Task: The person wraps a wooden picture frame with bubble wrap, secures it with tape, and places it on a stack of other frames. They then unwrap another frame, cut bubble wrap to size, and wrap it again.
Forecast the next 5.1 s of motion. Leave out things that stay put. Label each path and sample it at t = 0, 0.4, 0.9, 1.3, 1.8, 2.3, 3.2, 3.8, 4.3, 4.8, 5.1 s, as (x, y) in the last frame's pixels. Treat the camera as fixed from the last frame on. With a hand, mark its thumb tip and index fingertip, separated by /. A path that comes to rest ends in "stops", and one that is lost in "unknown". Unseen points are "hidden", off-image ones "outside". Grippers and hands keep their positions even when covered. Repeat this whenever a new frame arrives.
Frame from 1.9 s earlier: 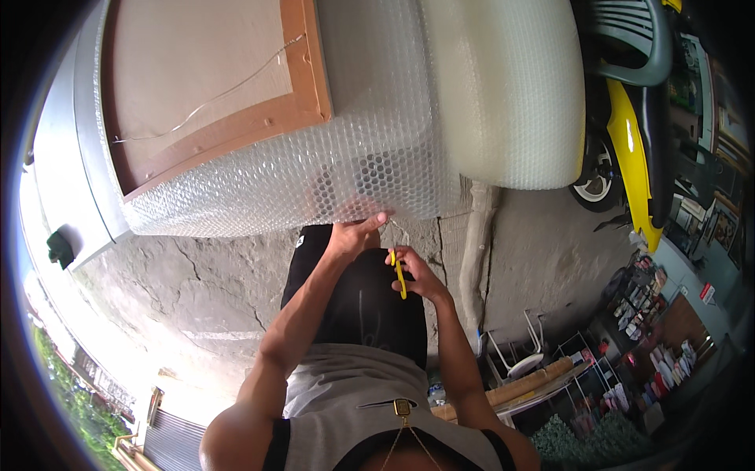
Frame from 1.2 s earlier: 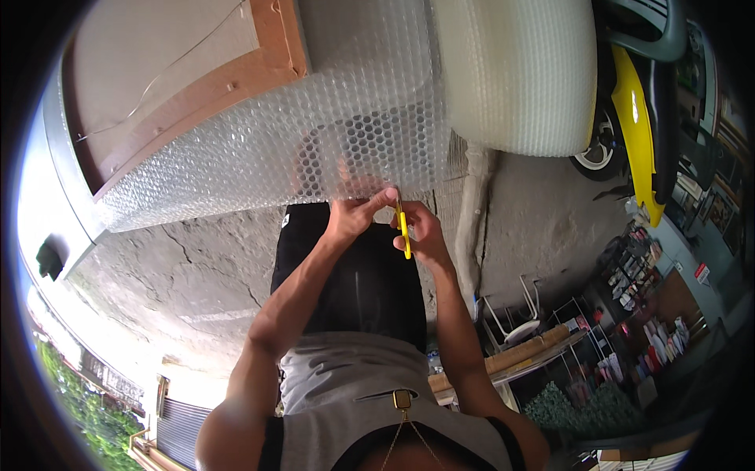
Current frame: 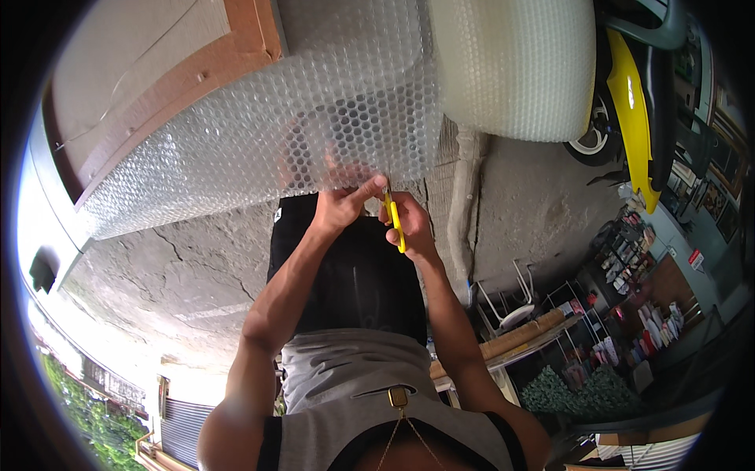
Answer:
yellow-handled scissors: (393, 210) (391, 207) (393, 203) (397, 208) (398, 209) (401, 204) (397, 185) (397, 172) (397, 159) (395, 144) (392, 131)
left hand: (380, 179)/(377, 179) (380, 179)/(377, 178) (381, 182)/(379, 157) (381, 191)/(401, 158) (381, 195)/(410, 164) (380, 198)/(406, 162) (385, 209)/(407, 159) (384, 210)/(389, 168) (384, 216)/(389, 164) (385, 224)/(394, 170) (384, 228)/(395, 167)
right hand: (386, 237)/(381, 197) (374, 233)/(381, 196) (376, 227)/(387, 197) (389, 240)/(389, 193) (391, 243)/(390, 201) (392, 233)/(393, 196) (388, 218)/(393, 181) (388, 204)/(388, 165) (380, 190)/(392, 156) (383, 174)/(378, 141) (380, 154)/(368, 130)

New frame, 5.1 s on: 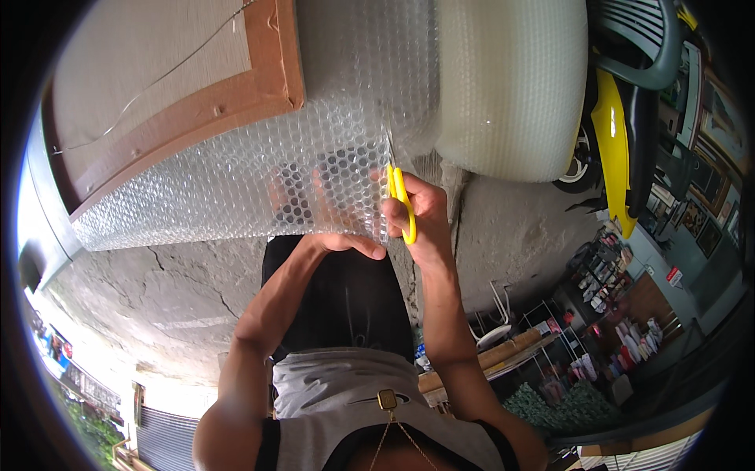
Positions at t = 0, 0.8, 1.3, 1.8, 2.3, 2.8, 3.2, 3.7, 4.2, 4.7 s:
yellow-handled scissors: (395, 179) (394, 142) (391, 109) (389, 57) (389, 5) outside outside outside hidden hidden
bubble wrap sheet: (302, 168) (305, 170) (303, 172) (300, 174) (301, 173) (301, 172) (300, 176) (303, 181) (307, 182) (324, 190)
left hand: (377, 261)/(389, 203) (376, 260)/(383, 211) (377, 267)/(395, 205) (381, 274)/(404, 207) (383, 274)/(406, 207) (383, 274)/(403, 211) (380, 271)/(402, 211) (383, 267)/(402, 209) (388, 270)/(409, 220) (385, 278)/(405, 230)
right hand: (387, 205)/(370, 172) (386, 158)/(367, 137) (369, 120)/(380, 149) (371, 60)/(370, 95) outside/(381, 53) outside outside outside unknown

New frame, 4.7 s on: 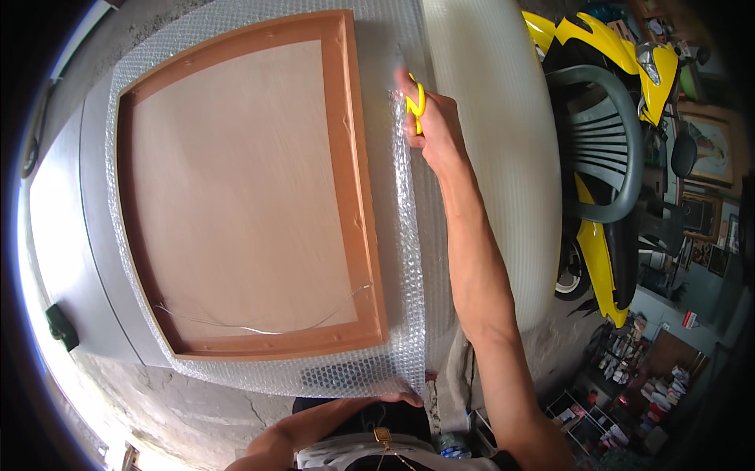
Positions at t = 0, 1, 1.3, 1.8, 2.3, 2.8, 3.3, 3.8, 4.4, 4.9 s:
yellow-handled scissors: (416, 98) (401, 29) (395, 19) outside outside outside outside outside outside outside
bubble wrap sheet: (383, 359) (388, 203) (388, 203) (329, 30) (326, 28) (324, 23) (328, 21) (333, 23) (331, 30) (331, 37)
left hand: (421, 406)/(432, 373) (431, 397)/(452, 375) (282, 49)/(280, 40) outside outside outside outside outside outside outside
right hand: (401, 71)/(394, 97) (386, 2)/(387, 33) outside/(377, 25) outside/(398, 17) outside/(398, 7) outside/(381, 3) outside/(388, 1) outside/(386, 0) outside outside

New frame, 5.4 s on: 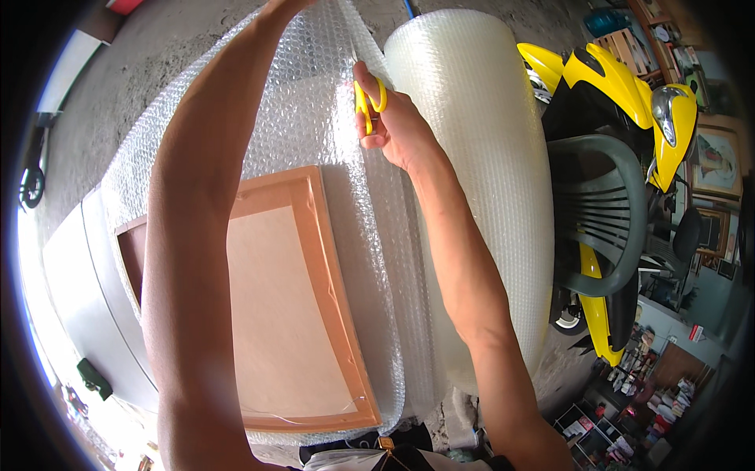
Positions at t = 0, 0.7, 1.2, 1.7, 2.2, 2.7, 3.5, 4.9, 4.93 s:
yellow-handled scissors: (366, 92) (360, 64) (351, 31) outside outside (246, 447) (160, 391) (178, 399) (178, 399)
bubble wrap sheet: (309, 118) (304, 120) (304, 125) (287, 127) (297, 415) stops
wooden picture frame: (245, 304) (245, 304) (245, 304) (245, 304) (245, 304) (245, 304) (264, 270) (254, 308) (255, 309)
left hand: outside outside outside outside (162, 335)/(151, 323) (253, 432)/(264, 425) (167, 380)/(165, 374) (203, 367)/(200, 363) (203, 366)/(200, 362)
right hand: (364, 62)/(355, 100) (348, 39)/(344, 71) (346, 7)/(340, 37) outside/(346, 5) outside (274, 450)/(270, 443) (379, 383)/(393, 370) (376, 351)/(392, 341) (376, 350)/(393, 340)

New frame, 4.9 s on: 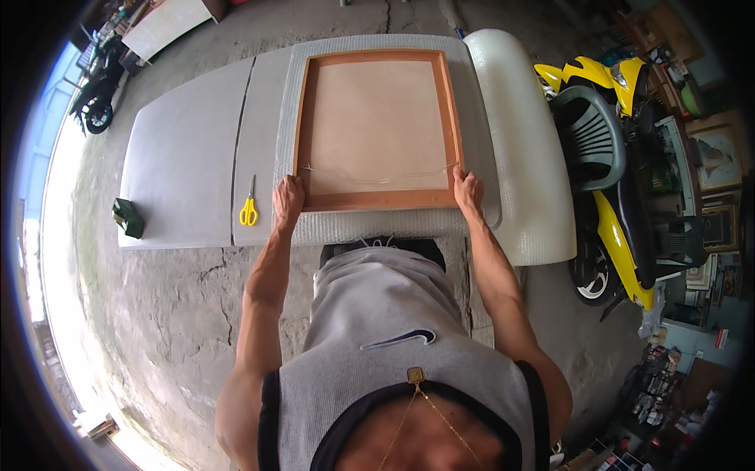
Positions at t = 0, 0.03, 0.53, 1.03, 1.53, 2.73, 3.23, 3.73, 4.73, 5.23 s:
bubble wrap sheet: (377, 225) (377, 225) (377, 225) (380, 225) (382, 233) (372, 223) (394, 62) (380, 98) (383, 232) (368, 93)
wooden picture frame: (377, 127) (378, 128) (377, 127) (380, 147) stops
left hand: (298, 179)/(292, 183) (299, 178)/(292, 182) (300, 173)/(295, 176) (291, 237)/(277, 229) (295, 256)/(289, 258) (275, 148)/(264, 145) (349, 62)/(350, 54) (359, 127)/(367, 119) (310, 232)/(312, 228) (312, 253)/(295, 226)
right hand: (455, 168)/(462, 181) (455, 167)/(463, 180) (452, 164)/(462, 175) (471, 221)/(476, 232) (466, 238)/(470, 235) (461, 188)/(469, 179) (429, 211)/(430, 194) (436, 213)/(434, 206) (449, 218)/(448, 214) (458, 243)/(474, 218)

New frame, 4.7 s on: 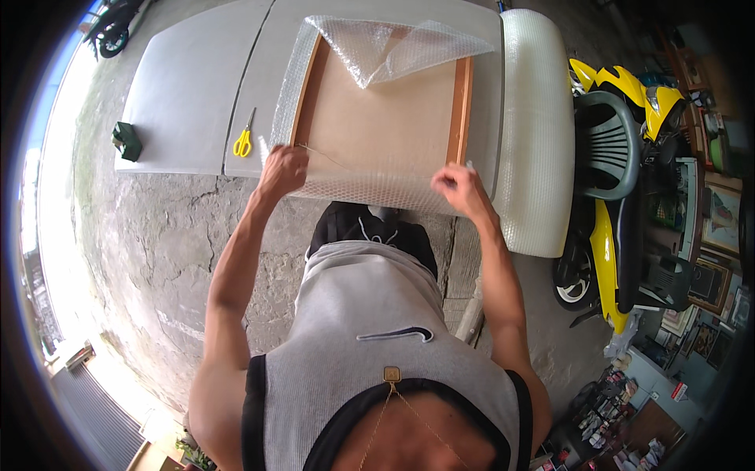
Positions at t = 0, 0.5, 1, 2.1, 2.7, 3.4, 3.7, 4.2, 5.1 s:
bubble wrap sheet: (372, 188) (385, 48) (385, 48) (385, 48) (400, 13) (402, 6) stops
wooden picture frame: (383, 118) (383, 118) (383, 118) (383, 118) (383, 118) (385, 108) (384, 106) (382, 99) (382, 98)
left hand: (297, 176)/(300, 173) (297, 198)/(285, 168) (300, 189)/(288, 171) (300, 78)/(298, 67) (315, 5)/(314, 7) (305, 109)/(299, 107) (298, 107)/(296, 105) (302, 100)/(298, 97) (279, 180)/(259, 171)
right hand: (437, 190)/(437, 186) (444, 216)/(465, 196) (443, 210)/(465, 188) (489, 72)/(497, 68) (496, 21)/(498, 22) (461, 143)/(472, 144) (463, 138)/(472, 140) (461, 135)/(470, 136) (416, 173)/(429, 162)

